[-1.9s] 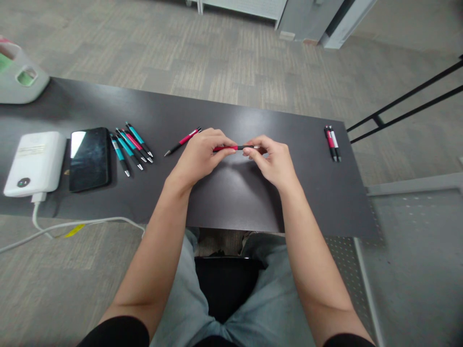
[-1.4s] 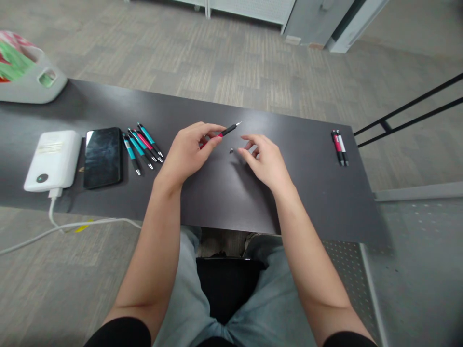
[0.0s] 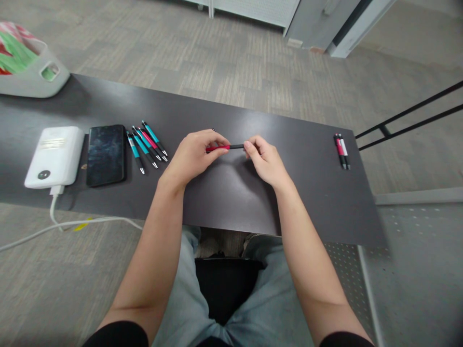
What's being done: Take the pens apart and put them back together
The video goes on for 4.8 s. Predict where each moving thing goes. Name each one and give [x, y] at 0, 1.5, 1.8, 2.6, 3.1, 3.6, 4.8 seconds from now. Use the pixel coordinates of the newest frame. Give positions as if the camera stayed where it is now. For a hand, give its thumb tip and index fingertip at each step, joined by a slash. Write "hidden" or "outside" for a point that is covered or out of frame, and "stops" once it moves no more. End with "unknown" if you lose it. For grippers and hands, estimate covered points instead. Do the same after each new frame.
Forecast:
red pen with black grip: [227, 147] [231, 147] [232, 147] [256, 142] [338, 121] [338, 149] [336, 150]
left hand: [227, 151]/[229, 150] [229, 151]/[229, 153] [230, 152]/[230, 152] [252, 161]/[245, 144] [245, 157]/[239, 148] [251, 159]/[242, 151] [197, 145]/[192, 139]
right hand: [238, 140]/[246, 153] [244, 133]/[252, 153] [245, 132]/[253, 153] [266, 133]/[273, 136] [334, 136]/[343, 142] [338, 159]/[342, 157] [339, 155]/[343, 150]

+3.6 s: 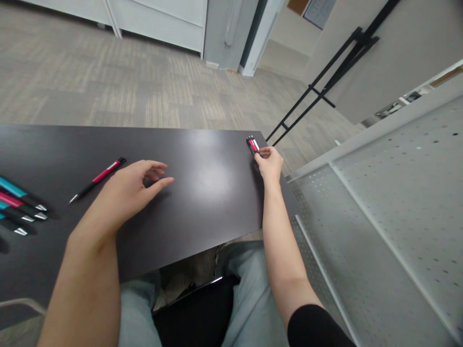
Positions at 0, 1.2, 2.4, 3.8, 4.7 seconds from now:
red pen barrel: [10, 200] [10, 200] [25, 182] [201, 180] [194, 172]
black pen grip section: [30, 210] hidden hidden [193, 163] [184, 161]
teal pen with black grip: [20, 194] [20, 194] [48, 180] [36, 184] [36, 184]
left hand: [175, 178]/[167, 172] [109, 179]/[100, 173] [47, 186]/[37, 189] [191, 147]/[203, 152] [183, 144]/[178, 152]
right hand: [257, 155]/[259, 153] [257, 151]/[257, 148] [218, 159]/[216, 157] [192, 155]/[195, 185] [175, 168]/[186, 169]

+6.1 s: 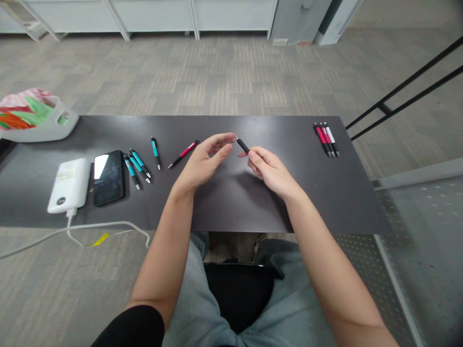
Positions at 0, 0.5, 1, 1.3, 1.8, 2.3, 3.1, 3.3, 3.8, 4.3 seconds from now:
red pen barrel: [252, 158] [245, 153] [251, 158] [249, 156] [246, 157] [246, 157] [267, 159] [266, 159] [268, 161] [274, 162]
left hand: [236, 147]/[234, 140] [239, 129]/[241, 141] [243, 132]/[236, 140] [245, 132]/[236, 141] [245, 132]/[235, 143] [243, 127]/[231, 142] [233, 155]/[227, 155] [234, 157]/[227, 158] [244, 151]/[244, 152] [234, 160]/[239, 159]
right hand: [243, 149]/[244, 161] [237, 146]/[235, 160] [234, 150]/[244, 154] [233, 151]/[242, 157] [239, 145]/[241, 158] [230, 153]/[241, 154] [252, 156]/[256, 160] [250, 158]/[254, 162] [252, 161]/[254, 166] [259, 160]/[259, 164]

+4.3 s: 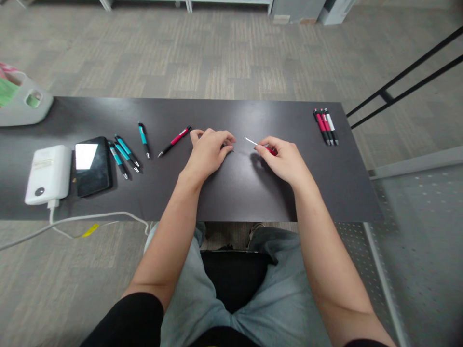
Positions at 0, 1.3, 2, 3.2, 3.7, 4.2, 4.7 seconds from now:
red pen barrel: [271, 150] [294, 136] [269, 145] [271, 140] [263, 146] stops
white ink refill: [251, 142] [247, 151] [238, 154] stops
left hand: [229, 148]/[235, 148] [236, 161]/[240, 158] [214, 145]/[216, 141] [233, 144]/[235, 145] [245, 150]/[245, 154] [187, 120]/[178, 126] [244, 150]/[245, 145]
right hand: [255, 148]/[255, 153] [283, 140]/[284, 136] [263, 149]/[264, 147] [267, 147]/[270, 143] [260, 155]/[259, 142] [291, 143]/[291, 142] [261, 149]/[269, 149]

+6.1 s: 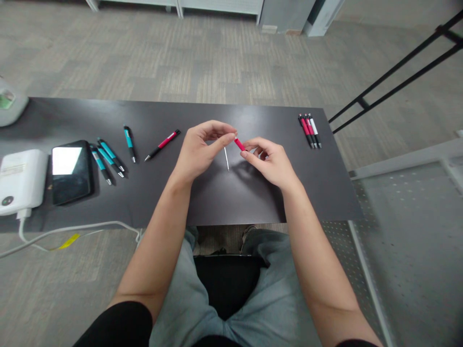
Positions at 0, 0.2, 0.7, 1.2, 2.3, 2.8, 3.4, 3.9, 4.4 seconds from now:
red pen barrel: [242, 147] [241, 147] [205, 120] [204, 141] [219, 147] [210, 141] [197, 141] [198, 142] [204, 146]
white ink refill: [226, 157] [226, 157] [226, 155] [239, 154] [228, 136] [216, 129] [203, 130] [205, 131] [213, 137]
small metal spring: hidden hidden hidden hidden hidden hidden hidden [215, 159] [234, 130]
left hand: [245, 135]/[233, 135] [246, 142]/[235, 139] [215, 123]/[208, 120] [204, 145]/[208, 141] [220, 151]/[222, 149] [210, 147]/[211, 143] [197, 144]/[198, 143] [199, 146]/[199, 144] [205, 151]/[206, 150]
right hand: [239, 154]/[238, 151] [237, 152]/[236, 149] [227, 153]/[230, 152] [246, 164]/[249, 163] [215, 143]/[225, 143] [208, 145]/[211, 139] [215, 152]/[213, 151] [213, 159]/[215, 160] [227, 127]/[244, 124]

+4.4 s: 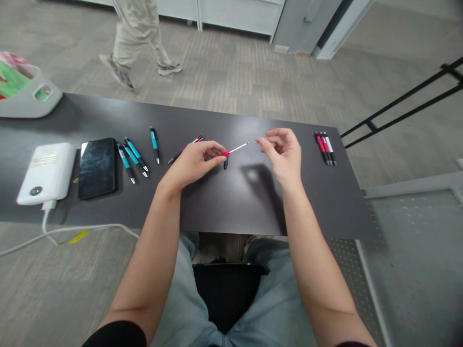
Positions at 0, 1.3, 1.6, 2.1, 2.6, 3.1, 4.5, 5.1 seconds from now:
red pen barrel: [224, 154] [216, 148] [218, 150] [222, 154] stops
black pen grip section: [226, 163] [234, 154] [253, 141] [252, 139] [242, 145] [233, 153] stops
white ink refill: [239, 147] [230, 139] [231, 143] [236, 148] [233, 151] hidden hidden hidden
small metal spring: [257, 142] [237, 135] [238, 139] hidden hidden hidden hidden hidden
left hand: [228, 159]/[227, 158] [219, 152]/[220, 150] [221, 155]/[221, 154] [223, 159]/[225, 157] [225, 158]/[227, 157] stops
right hand: [253, 139]/[266, 138] [228, 160]/[233, 151] [251, 136]/[259, 136] [255, 134]/[261, 135] [242, 141]/[252, 141] [232, 153]/[246, 152] [231, 152]/[242, 160] [230, 155]/[237, 156]

